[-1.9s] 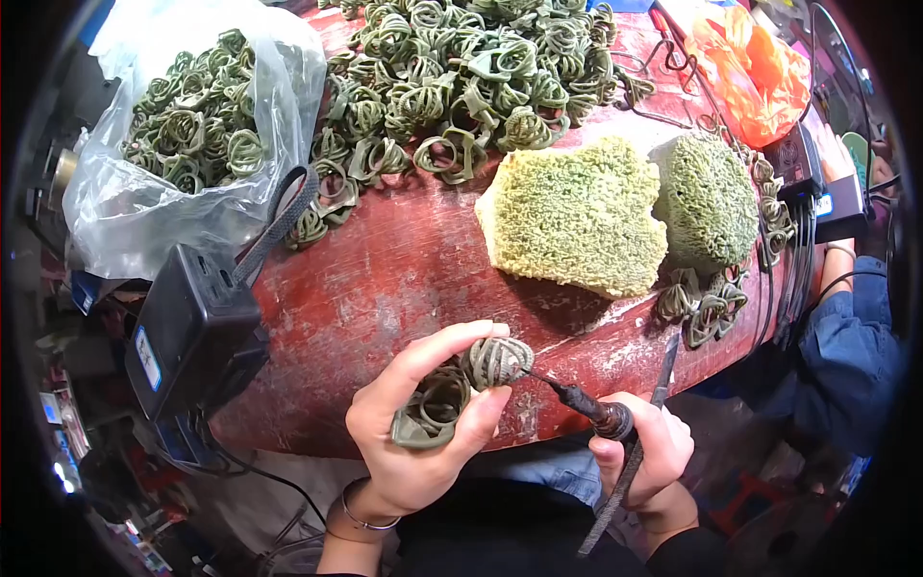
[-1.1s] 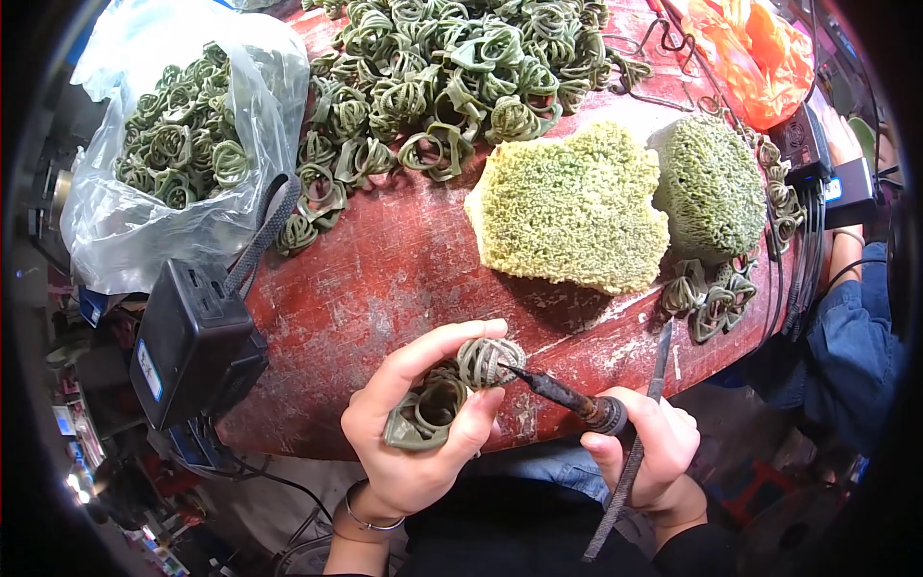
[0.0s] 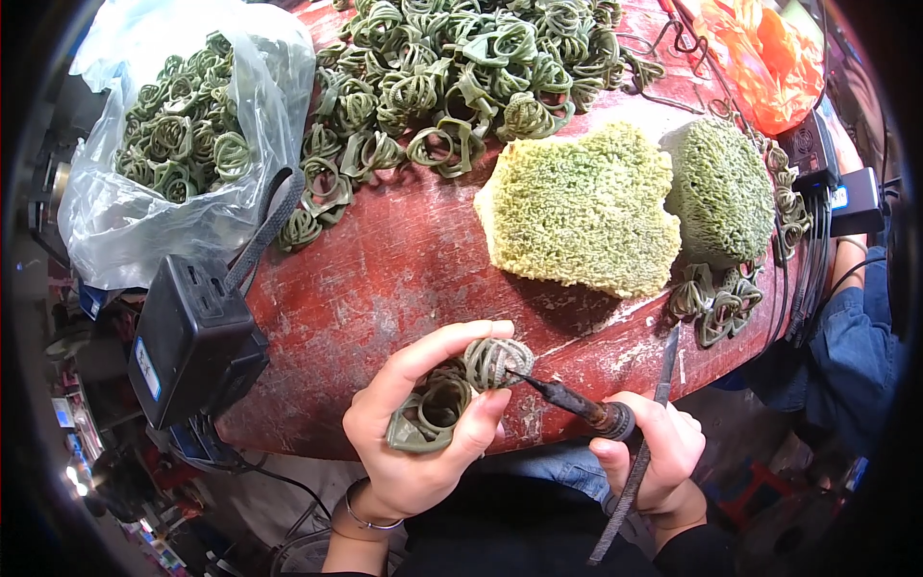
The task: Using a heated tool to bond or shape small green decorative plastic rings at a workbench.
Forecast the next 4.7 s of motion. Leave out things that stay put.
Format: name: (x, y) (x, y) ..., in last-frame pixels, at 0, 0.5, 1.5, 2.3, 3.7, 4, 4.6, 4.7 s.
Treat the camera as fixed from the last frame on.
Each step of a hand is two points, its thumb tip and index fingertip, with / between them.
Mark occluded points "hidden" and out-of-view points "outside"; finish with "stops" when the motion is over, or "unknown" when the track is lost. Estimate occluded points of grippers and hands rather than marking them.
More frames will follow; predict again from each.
black soldering iron: (593, 413) (594, 412) (683, 367) (628, 418) (596, 410) (595, 411) (613, 409) (608, 408)
long thin metal blade: (643, 456) (643, 456) (695, 436) (660, 455) (646, 454) stops
small green plastic ring: (689, 296) (689, 296) hidden (688, 338) (666, 337) stops
right hand: (572, 441)/(612, 401) (573, 442)/(613, 400) (649, 405)/(672, 373) (590, 451)/(632, 395) (577, 438)/(619, 393) (577, 438)/(619, 393) (585, 441)/(626, 391) (585, 440)/(623, 390)

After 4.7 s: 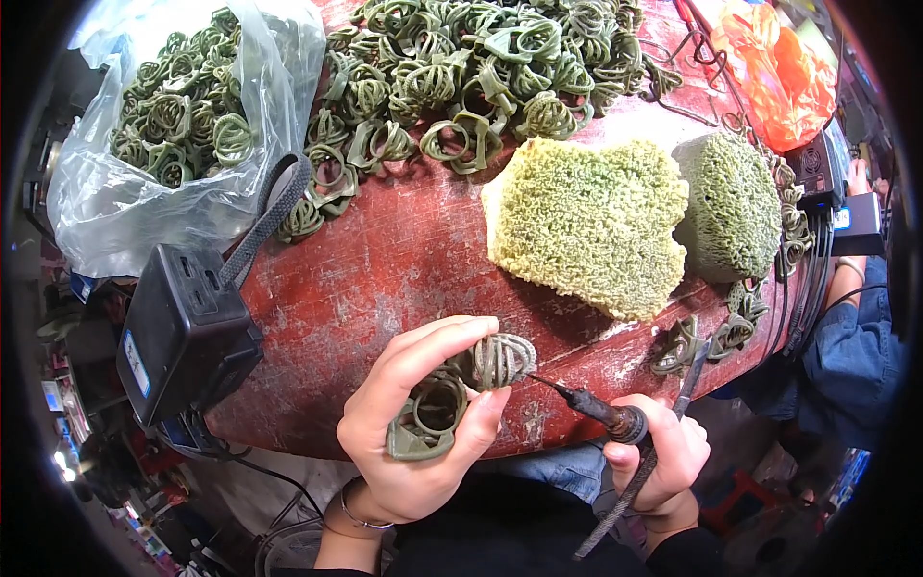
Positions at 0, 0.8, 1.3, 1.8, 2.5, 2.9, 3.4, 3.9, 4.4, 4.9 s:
ribbed dome-shaped green ring: (500, 359) (506, 366) (515, 373) (508, 370) (505, 369) (508, 373) (504, 374) stops
left hand: (498, 392)/(468, 324) (501, 397)/(470, 328) (508, 406)/(481, 333) stops

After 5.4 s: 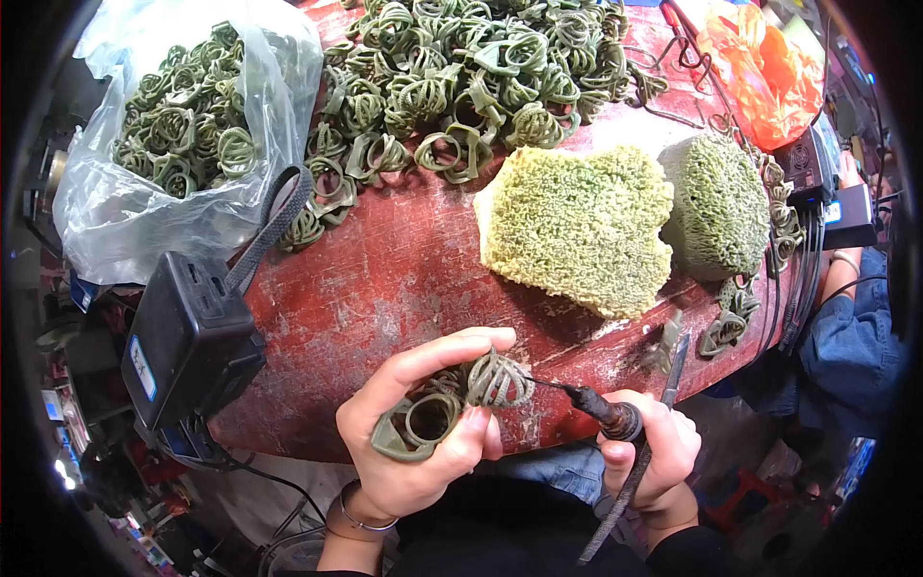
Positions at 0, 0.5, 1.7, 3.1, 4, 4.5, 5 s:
black soldering iron: (610, 415) (643, 427) (715, 497) (733, 385) (684, 329) (618, 419) (603, 409)
long thin metal blade: (643, 460) (657, 479) (616, 460) (696, 452) (685, 437) (648, 464) (645, 462)
ribbed dome-shaped green ring: (499, 381) (528, 400) (546, 455) (587, 430) (512, 384) (505, 369) (499, 364)
handful of green plastic rings: (420, 421) (429, 437) (443, 521) (461, 452) (452, 436) (447, 422) (440, 418)
left hand: (479, 412)/(464, 336) (485, 437)/(482, 362) (541, 502)/(516, 471) (555, 460)/(530, 362) (541, 433)/(501, 357) (525, 406)/(492, 340) (507, 398)/(484, 330)
right hand: (578, 445)/(610, 397) (571, 474)/(600, 399) (657, 509)/(630, 463) (608, 453)/(611, 430) (665, 371)/(694, 353) (584, 450)/(622, 404) (582, 442)/(615, 402)

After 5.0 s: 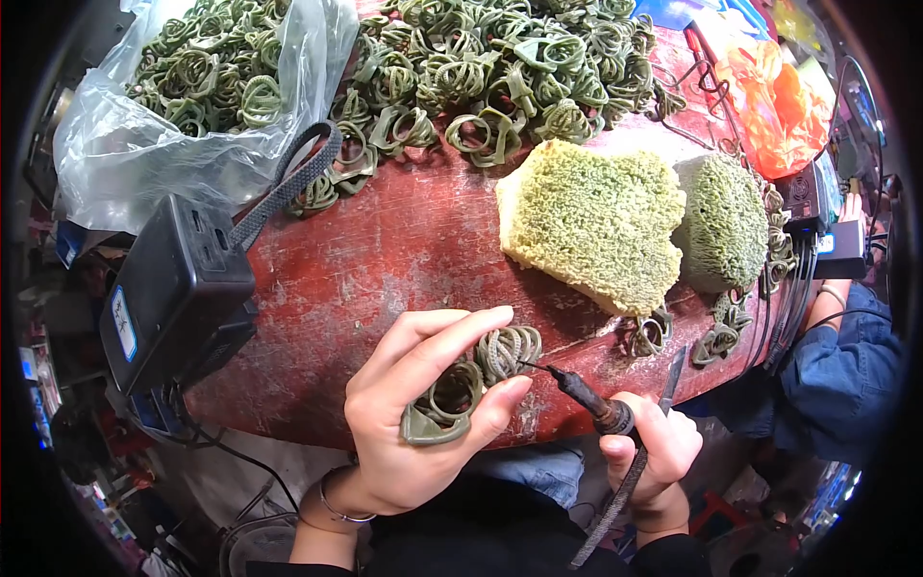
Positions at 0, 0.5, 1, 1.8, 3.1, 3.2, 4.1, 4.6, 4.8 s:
black soldering iron: (600, 407) (598, 407) (603, 408) (665, 378) (601, 418) (597, 416) (588, 412) stops
long thin metal blade: (639, 462) (637, 461) (641, 461) (671, 451) (638, 466) stops
right hand: (578, 438)/(611, 402) (573, 437)/(610, 400) (576, 439)/(610, 400) (628, 414)/(657, 382) (577, 450)/(606, 409) (573, 449)/(608, 404) (568, 440)/(602, 406) stops

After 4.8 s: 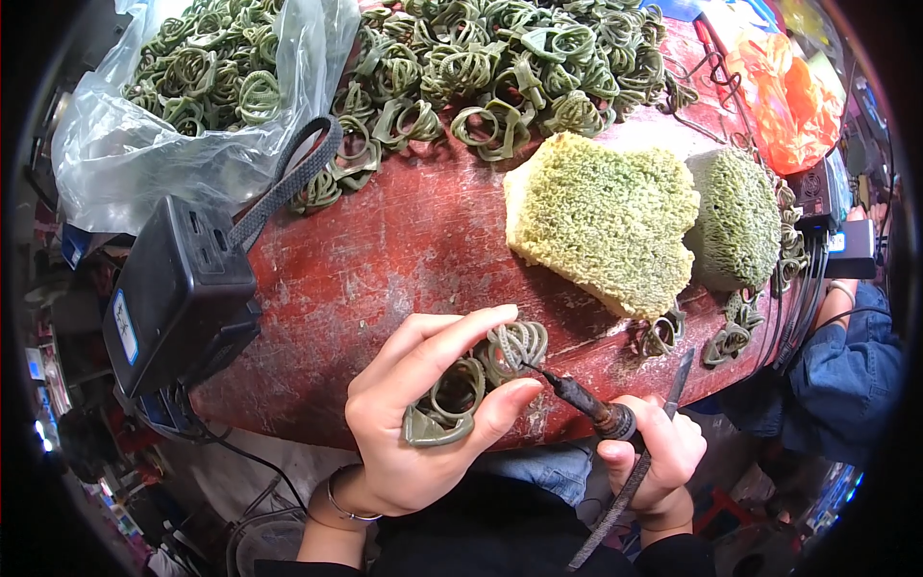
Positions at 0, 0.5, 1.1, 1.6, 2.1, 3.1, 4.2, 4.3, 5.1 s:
black soldering iron: (598, 411) (635, 420) (635, 428) (597, 413) (600, 410) (595, 411) (599, 423) (601, 421) (599, 416)
long thin metal blade: (642, 463) (657, 465) (659, 471) (640, 465) stops
left hand: (527, 388)/(499, 313) (530, 392)/(500, 315) (524, 392)/(489, 327) stops
right hand: (578, 443)/(611, 406) (601, 449)/(620, 411) (597, 456)/(629, 410) (574, 450)/(611, 407) (578, 446)/(612, 405) (575, 444)/(610, 406) (569, 458)/(609, 409) (570, 456)/(610, 408) (573, 450)/(609, 408)

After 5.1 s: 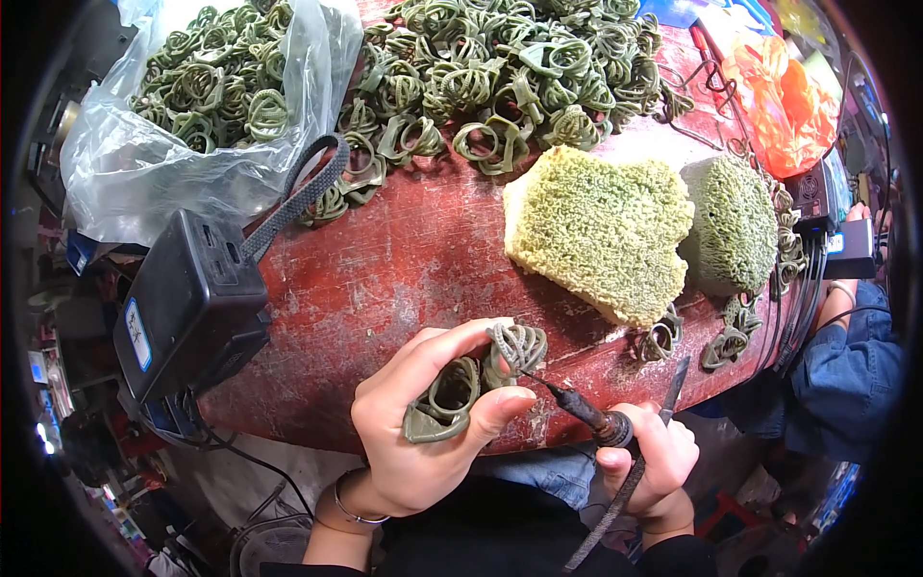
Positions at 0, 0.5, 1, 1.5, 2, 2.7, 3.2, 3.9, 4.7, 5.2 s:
black soldering iron: (598, 420) (595, 413) (601, 419) (683, 364) (602, 412) (596, 415) (598, 420) (597, 414) (599, 415) (603, 409)
long thin metal blade: (637, 467) (637, 467) (642, 465) (683, 447) (641, 465) stops
right hand: (573, 453)/(608, 412) (574, 447)/(610, 408) (581, 452)/(611, 410) (662, 397)/(672, 381) (580, 445)/(614, 407) (575, 448)/(614, 405) (578, 452)/(613, 410) (578, 446)/(611, 409) stops

